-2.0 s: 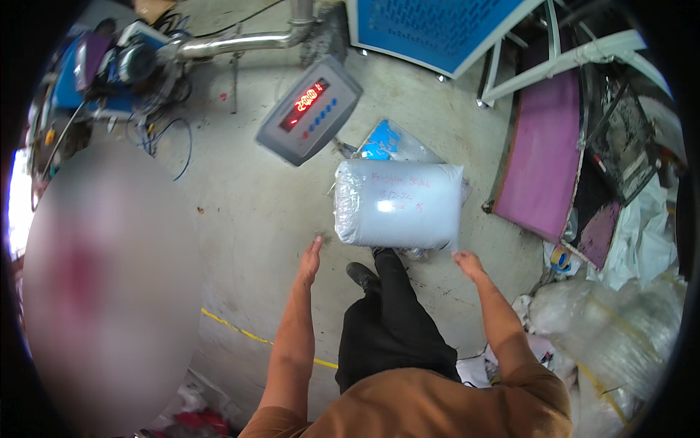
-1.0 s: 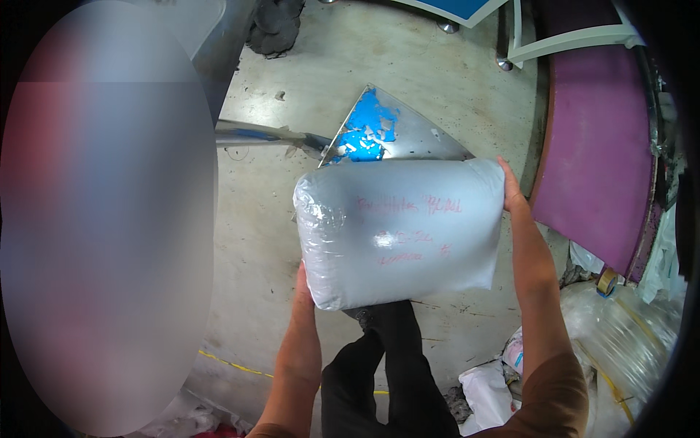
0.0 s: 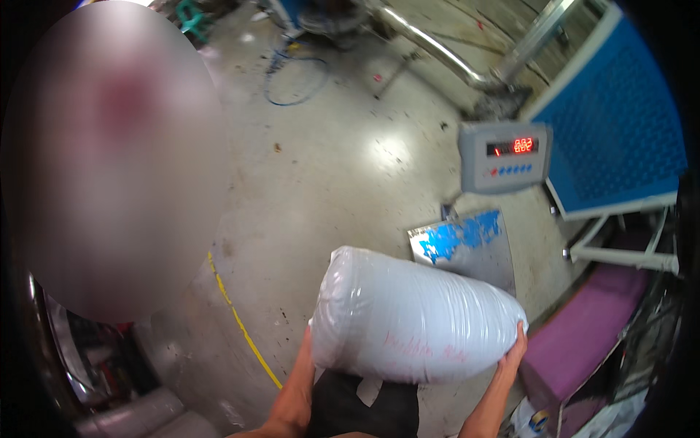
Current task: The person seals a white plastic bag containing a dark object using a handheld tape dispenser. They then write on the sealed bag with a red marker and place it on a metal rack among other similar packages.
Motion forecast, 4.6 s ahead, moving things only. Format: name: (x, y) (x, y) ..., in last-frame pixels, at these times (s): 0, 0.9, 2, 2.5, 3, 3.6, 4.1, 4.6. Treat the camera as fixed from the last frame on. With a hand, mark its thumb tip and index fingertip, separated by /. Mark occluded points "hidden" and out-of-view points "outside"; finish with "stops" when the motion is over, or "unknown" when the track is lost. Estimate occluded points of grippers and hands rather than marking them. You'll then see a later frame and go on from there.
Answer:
sealed white plastic bag with red writing: (413, 319) (239, 323) (142, 322) (134, 328) (114, 322) (115, 325) (102, 330) (104, 335)
left hand: (320, 320)/(335, 317) (200, 361)/(214, 353) (141, 362)/(148, 355) (132, 361)/(137, 355) (113, 352)/(115, 347) (115, 350)/(118, 346) (102, 352)/(104, 348) (105, 358)/(109, 355)
right hand: (522, 322)/(514, 316) (293, 246)/(296, 244) (127, 266)/(136, 267) (119, 282)/(124, 286) (103, 286)/(108, 286) (102, 294)/(106, 294) (89, 305)/(92, 303) (92, 312)/(94, 311)

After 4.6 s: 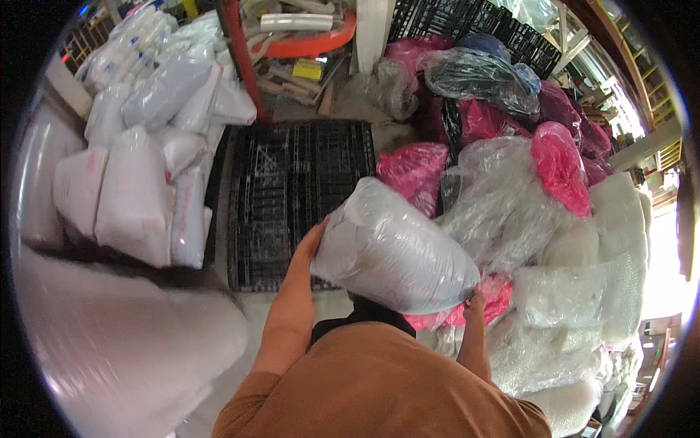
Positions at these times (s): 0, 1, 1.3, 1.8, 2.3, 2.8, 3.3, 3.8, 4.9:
sealed white plastic bag with red writing: (394, 250) (352, 164) (344, 162) (337, 131) stops
left hand: (319, 219)/(326, 227) (285, 122)/(298, 132) (284, 111)/(295, 123) (297, 113)/(280, 123) (291, 151)/(273, 160) (288, 114)/(284, 124) (281, 150)/(276, 159) (288, 122)/(286, 130) (376, 184)/(374, 180)
right hand: (471, 280)/(466, 281) (426, 125)/(426, 135) (408, 113)/(414, 120) (393, 111)/(397, 115) (413, 184)/(416, 187) (393, 140)/(395, 148) (393, 192)/(394, 193) (402, 192)/(403, 191) (303, 321)/(305, 319)

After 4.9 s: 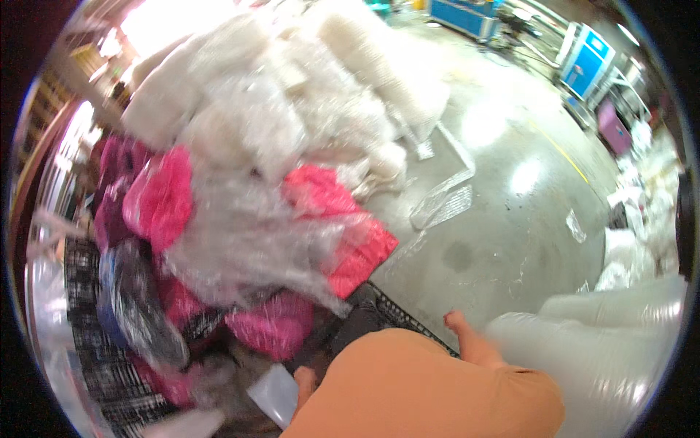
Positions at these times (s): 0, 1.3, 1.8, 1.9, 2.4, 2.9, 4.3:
left hand: (309, 365)/(307, 368) (427, 172)/(424, 175) (484, 102)/(483, 103) (511, 96)/(509, 98) (475, 112)/(473, 114) (460, 82)/(458, 84) (424, 39)/(425, 41)
right hand: (445, 321)/(443, 321) (520, 198)/(518, 201) (531, 199)/(529, 202) (536, 208)/(533, 210) (539, 129)/(539, 132) (507, 25)/(503, 25) outside

